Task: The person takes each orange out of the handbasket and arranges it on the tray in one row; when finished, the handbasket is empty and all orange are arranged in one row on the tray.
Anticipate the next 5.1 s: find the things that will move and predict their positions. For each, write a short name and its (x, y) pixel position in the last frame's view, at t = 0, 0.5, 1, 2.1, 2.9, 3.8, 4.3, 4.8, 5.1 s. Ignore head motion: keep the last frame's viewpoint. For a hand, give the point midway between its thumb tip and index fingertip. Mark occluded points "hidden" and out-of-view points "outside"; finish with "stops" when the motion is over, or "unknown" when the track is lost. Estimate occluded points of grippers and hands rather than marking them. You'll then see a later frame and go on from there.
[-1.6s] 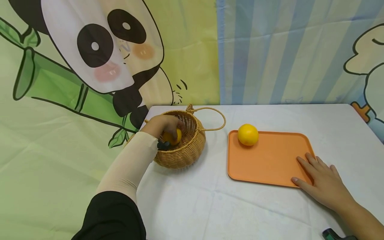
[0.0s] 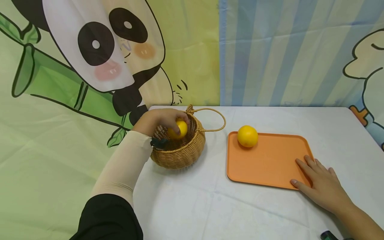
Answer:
orange: (178, 129) (180, 125) (187, 122) (200, 117) (218, 119) (232, 124) (240, 126) (246, 127) (250, 127)
left hand: (181, 130) (183, 125) (191, 120) (204, 115) (222, 116) (236, 123) (244, 125) (251, 126) (255, 127)

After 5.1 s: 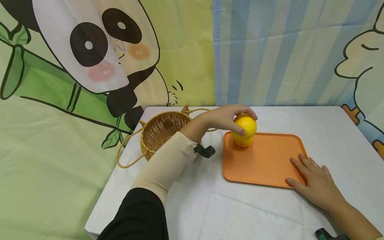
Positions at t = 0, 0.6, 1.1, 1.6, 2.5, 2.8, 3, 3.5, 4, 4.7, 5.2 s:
orange: (245, 127) (254, 129) (260, 129) (270, 132) (280, 136) (282, 137) (283, 139) (284, 143) (284, 143) (282, 141) (281, 139)
left hand: (250, 126) (259, 127) (266, 127) (277, 130) (285, 133) (287, 134) (289, 135) (290, 139) (290, 139) (287, 137) (286, 135)

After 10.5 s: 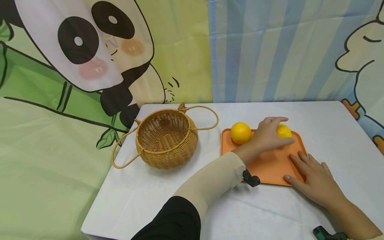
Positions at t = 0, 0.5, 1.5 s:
left hand: (292, 129) (295, 132) (299, 143)
right hand: (286, 165) (291, 160) (293, 156)

